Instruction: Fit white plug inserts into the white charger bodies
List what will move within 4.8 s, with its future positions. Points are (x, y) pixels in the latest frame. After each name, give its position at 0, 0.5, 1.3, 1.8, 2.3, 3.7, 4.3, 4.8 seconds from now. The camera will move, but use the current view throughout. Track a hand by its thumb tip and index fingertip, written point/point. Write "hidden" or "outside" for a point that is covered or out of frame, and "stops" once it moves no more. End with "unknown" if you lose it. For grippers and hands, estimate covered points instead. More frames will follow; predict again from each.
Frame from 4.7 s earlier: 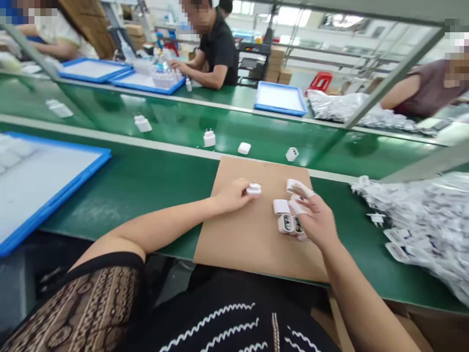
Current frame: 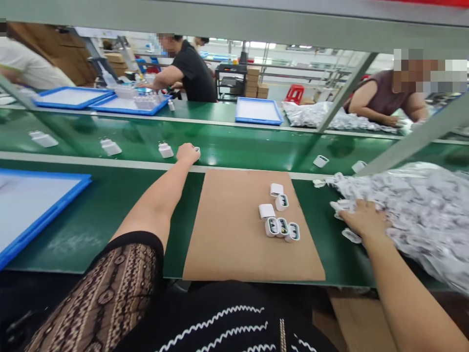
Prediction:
white charger body: (195, 167) (241, 190) (239, 196) stops
white charger body: (196, 152) (249, 192) (250, 197) (256, 221) (260, 237) (252, 232) stops
white plug insert: hidden hidden (324, 191) (311, 220) (258, 231) (230, 225) (231, 227) (246, 226)
left hand: (201, 157)/(197, 151) (251, 198)/(252, 189) (250, 202)/(249, 196) (255, 228)/(255, 221) (255, 252)/(262, 222) (254, 239)/(248, 236) (255, 240)/(256, 220) (252, 237)/(251, 228)
right hand: (342, 205)/(353, 202) (341, 210)/(338, 198) (318, 192)/(317, 186) (312, 218)/(311, 214) (277, 243)/(276, 231) (261, 228)/(249, 221) (259, 231)/(249, 232) (273, 224)/(265, 212)

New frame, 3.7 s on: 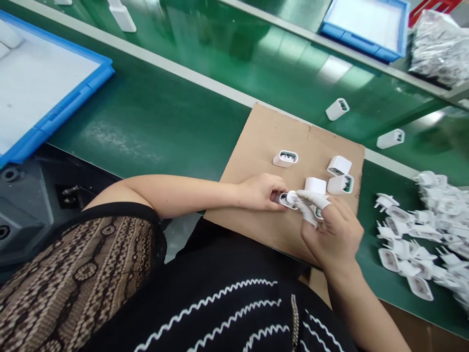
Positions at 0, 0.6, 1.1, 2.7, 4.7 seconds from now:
white charger body: (287, 200) (286, 202) (300, 204) (138, 17) (138, 17)
white charger body: (337, 109) (337, 109) (337, 109) (288, 199) (266, 70)
white plug insert: (292, 198) (293, 201) (302, 202) outside outside
left hand: (289, 210)/(282, 204) (288, 211)/(297, 191) (290, 209)/(290, 198) (285, 207)/(293, 201) (272, 74)/(271, 52)
right hand: (309, 205)/(298, 193) (305, 208)/(291, 203) (325, 207)/(324, 189) (346, 211)/(348, 200) unknown

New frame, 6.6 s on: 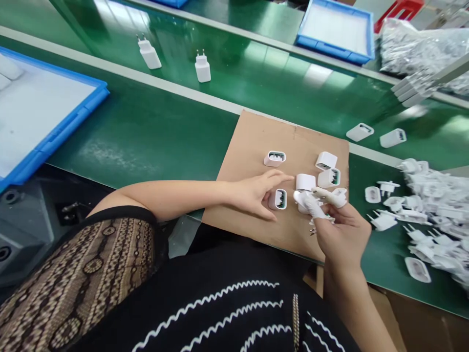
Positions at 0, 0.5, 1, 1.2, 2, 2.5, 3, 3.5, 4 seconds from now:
white charger body: (278, 199) (275, 195) (275, 197) (278, 199) (283, 101) (160, 59) stops
white charger body: (360, 132) (360, 132) (360, 132) (360, 132) (360, 132) (316, 106) (310, 198) (278, 196) (278, 197)
white plug insert: (299, 198) (278, 195) (276, 194) (282, 197) (286, 95) (154, 47) stops
white plug insert: hidden hidden hidden hidden (354, 232) (338, 219) (320, 202) (283, 195) (283, 197)
left hand: (275, 221)/(296, 187) (283, 210)/(281, 199) (281, 208)/(286, 193) (282, 208)/(287, 189) (280, 110)/(277, 105) (297, 113)/(304, 99) (293, 198)/(294, 188) (284, 208)/(281, 198) (284, 208)/(279, 199)
right hand: (308, 203)/(314, 189) (292, 199)/(291, 191) (296, 203)/(289, 207) (297, 202)/(291, 207) (394, 224)/(380, 215) (369, 234)/(359, 218) (353, 209)/(343, 201) (294, 198)/(290, 190) (295, 197)/(289, 192)

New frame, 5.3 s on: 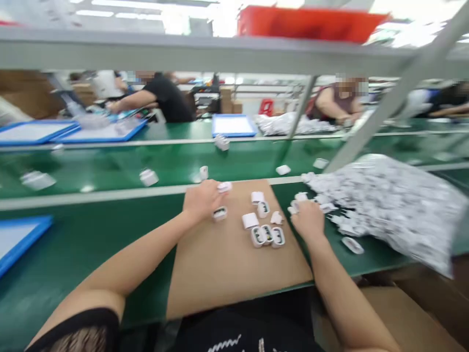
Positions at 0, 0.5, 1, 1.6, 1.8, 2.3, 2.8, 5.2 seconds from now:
white charger body: (224, 187) (200, 170) stops
white charger body: (204, 173) (198, 173) (194, 172) (224, 250) (220, 248) (207, 250) (212, 250) (185, 166)
white plug insert: (226, 184) (199, 166) stops
white plug insert: hidden (301, 200) (298, 201) (266, 226) (240, 242) (210, 247) (210, 246) hidden
left hand: (225, 195)/(222, 192) (213, 170)/(202, 153) (196, 173)/(191, 171) (242, 253)/(240, 239) (244, 257)/(241, 239) (239, 252)/(234, 250) (242, 253)/(237, 237) (194, 177)/(193, 168)
right hand: (294, 211)/(292, 205) (293, 207)/(291, 194) (290, 195)/(289, 196) (272, 227)/(272, 213) (260, 240)/(255, 228) (243, 244)/(234, 247) (241, 244)/(236, 250) (311, 177)/(314, 170)

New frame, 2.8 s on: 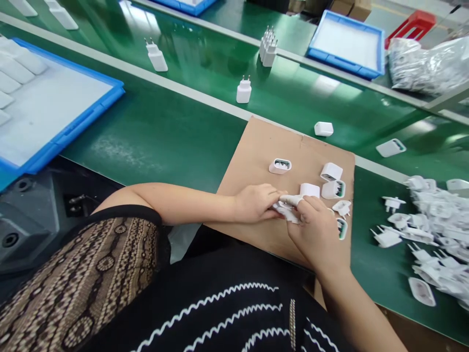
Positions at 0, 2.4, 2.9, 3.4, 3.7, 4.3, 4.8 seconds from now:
white charger body: (279, 205) (303, 62) (270, 62) stops
white charger body: (323, 128) (323, 128) (273, 98) (335, 159) (296, 210) (289, 209) (287, 208)
white plug insert: (284, 202) hidden (276, 47) stops
white plug insert: hidden hidden hidden hidden (420, 224) (310, 212) (296, 206)
left hand: (286, 216)/(285, 198) (268, 102)/(271, 87) (263, 110)/(267, 92) (301, 168)/(323, 138) (284, 214)/(312, 206) (282, 219)/(306, 207) (284, 220)/(294, 204)
right hand: (295, 210)/(287, 213) (427, 183)/(440, 175) (406, 195)/(398, 195) unknown

